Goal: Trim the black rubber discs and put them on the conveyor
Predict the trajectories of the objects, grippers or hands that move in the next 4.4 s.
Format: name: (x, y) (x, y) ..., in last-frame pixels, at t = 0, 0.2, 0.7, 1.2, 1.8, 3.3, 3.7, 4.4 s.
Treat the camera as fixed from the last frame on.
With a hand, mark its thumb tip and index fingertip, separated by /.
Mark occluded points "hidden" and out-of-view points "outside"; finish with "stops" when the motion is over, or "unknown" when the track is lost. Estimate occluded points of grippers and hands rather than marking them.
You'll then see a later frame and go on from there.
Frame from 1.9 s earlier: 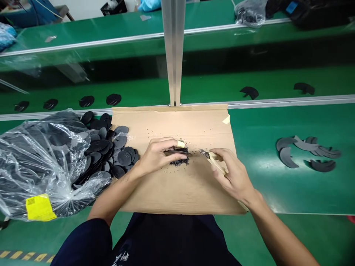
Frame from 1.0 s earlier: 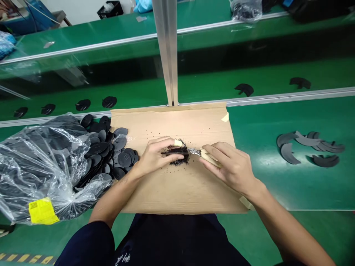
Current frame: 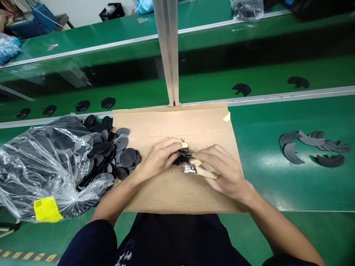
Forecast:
cream-handled cutting pliers: (200, 170) (215, 152) (209, 156) (210, 154) (205, 165) (206, 170) stops
black rubber disc assembly: (182, 153) (182, 152) (185, 155) (185, 156) (145, 110) (118, 96) stops
black rubber disc: hidden hidden hidden hidden hidden (124, 128) (150, 118) (173, 132)
curved black rubber piece: (242, 89) (242, 89) (242, 89) (242, 89) (242, 89) hidden (184, 124) (159, 123)
left hand: (179, 151)/(187, 149) (180, 151)/(188, 148) (186, 158)/(190, 151) (183, 161)/(191, 152) (147, 101)/(147, 111) (123, 129)/(124, 127) (144, 113)/(146, 111) (169, 124)/(172, 122)
right hand: (199, 161)/(193, 155) (213, 150)/(206, 143) (205, 151)/(202, 147) (209, 149)/(204, 149) (203, 164)/(200, 154) unknown

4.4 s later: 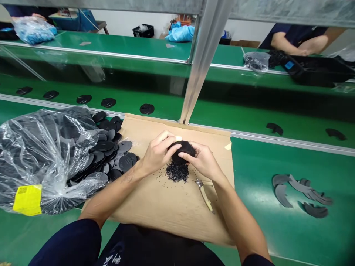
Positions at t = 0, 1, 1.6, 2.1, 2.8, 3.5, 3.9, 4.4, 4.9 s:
cream-handled cutting pliers: (204, 192) (204, 192) (204, 192) (204, 192) (204, 192) (204, 192) (203, 192) (207, 167) (204, 166)
black rubber disc: (180, 150) (178, 149) (178, 159) (181, 162) (180, 165) (179, 164) (175, 153) (175, 160) (177, 160)
curved black rubber piece: (186, 149) (181, 145) (168, 152) (175, 155) (173, 168) (179, 170) (182, 156) (185, 168) (190, 164)
left hand: (178, 142)/(182, 140) (182, 144)/(181, 134) (186, 163)/(189, 151) (188, 165)/(189, 154) (183, 164)/(190, 156) (188, 167)/(191, 155) (180, 154)/(183, 145) (184, 163)/(185, 154) (186, 166)/(186, 158)
right hand: (178, 152)/(179, 150) (182, 147)/(182, 150) (182, 156)/(185, 160) (184, 157)/(185, 163) (190, 161)/(182, 160) (191, 165)/(189, 155) (201, 195)/(202, 181) (198, 167)/(196, 155) (196, 166)/(195, 159)

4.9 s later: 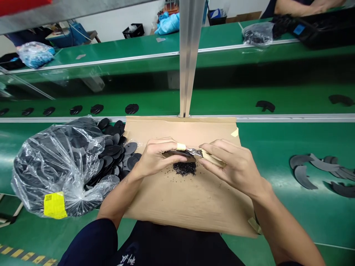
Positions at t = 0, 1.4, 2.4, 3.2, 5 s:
cream-handled cutting pliers: (207, 156) (206, 160) (209, 145) (215, 171) (214, 184)
black rubber disc: hidden hidden hidden (163, 138) (137, 106)
curved black rubber piece: (183, 154) (190, 141) (192, 138) (165, 138) (143, 106)
curved black rubber piece: (265, 106) (265, 106) (265, 106) (265, 106) (256, 100)
left hand: (189, 159)/(188, 151) (177, 146)/(190, 144) (184, 154)/(193, 146) (160, 135)/(163, 136) (132, 166)/(136, 155)
right hand: (199, 157)/(197, 150) (202, 157)/(196, 153) (218, 140)/(208, 145) (210, 169)/(209, 165) (267, 86)/(260, 104)

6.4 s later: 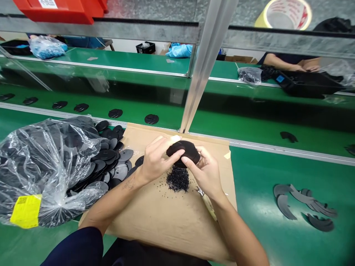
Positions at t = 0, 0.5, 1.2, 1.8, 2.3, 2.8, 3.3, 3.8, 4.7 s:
cream-handled cutting pliers: (207, 201) (207, 201) (207, 201) (207, 201) (207, 201) (207, 201) (218, 194) (213, 188) (212, 184)
black rubber disc: (180, 151) (182, 155) (181, 164) (181, 170) (182, 171) (176, 162) (182, 171) (186, 176) (181, 174)
curved black rubber piece: (188, 150) (190, 152) (182, 164) (176, 170) (180, 172) (177, 165) (195, 176) (205, 185) (196, 180)
left hand: (183, 149)/(182, 140) (186, 151)/(183, 142) (189, 169)/(190, 155) (187, 173)/(191, 162) (192, 182)/(193, 162) (183, 164)/(186, 156) (190, 177)/(192, 168) (194, 185)/(194, 176) (185, 181)/(187, 174)
right hand: (181, 155)/(184, 150) (185, 153)/(187, 155) (186, 165)/(184, 161) (186, 166)/(183, 164) (187, 166)/(185, 165) (195, 179)/(194, 162) (214, 193)/(210, 182) (203, 187)/(204, 177) (204, 183)/(206, 173)

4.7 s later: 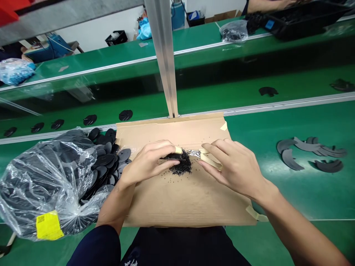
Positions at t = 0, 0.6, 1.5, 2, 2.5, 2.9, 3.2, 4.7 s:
cream-handled cutting pliers: (206, 157) (192, 176) (207, 155) (207, 154) (206, 154) (206, 153) (204, 156) (208, 159)
black rubber disc: (175, 156) (186, 156) (185, 157) (185, 157) (182, 156) (182, 162) (180, 162) (142, 113)
curved black rubber piece: (178, 156) (188, 155) (188, 158) (188, 157) (185, 156) (186, 163) (184, 163) (143, 112)
left hand: (180, 162)/(182, 155) (173, 151)/(183, 149) (178, 156)/(185, 153) (179, 156)/(185, 153) (182, 158)/(187, 154) (177, 162)/(186, 154) (176, 161)/(183, 158) (147, 150)/(145, 146)
right hand: (200, 158)/(202, 149) (193, 166)/(184, 164) (205, 151)/(202, 144) (205, 148)/(204, 144) (212, 143)/(208, 148) (214, 143)/(208, 146) (205, 151)/(202, 150) (203, 161)/(200, 151)

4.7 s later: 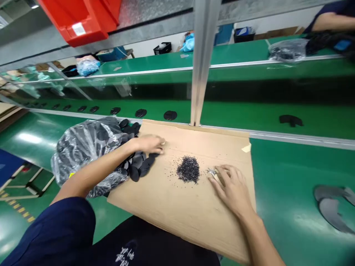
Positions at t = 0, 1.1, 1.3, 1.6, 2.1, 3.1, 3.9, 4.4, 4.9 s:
black rubber disc: hidden (140, 179) (152, 172) (181, 144) (183, 132) (187, 139) (188, 140) (184, 142) (184, 150)
curved black rubber piece: (291, 120) (299, 124) (290, 119) (248, 122) (171, 118) (179, 124) (179, 125) (159, 122) (151, 126)
left hand: (161, 150)/(160, 146) (142, 169)/(142, 158) (153, 172)/(154, 163) (179, 142)/(176, 137) (182, 124)/(180, 125) (185, 132)/(188, 124) (185, 134)/(189, 125) (187, 142)/(191, 133) (187, 149)/(191, 143)
right hand: (211, 176)/(212, 166) (286, 120)/(294, 120) (290, 112)/(287, 115) (254, 107)/(258, 121) (187, 133)/(195, 129) (193, 134)/(196, 131) (195, 135)/(195, 133) (193, 142)/(190, 140) (197, 147)/(188, 145)

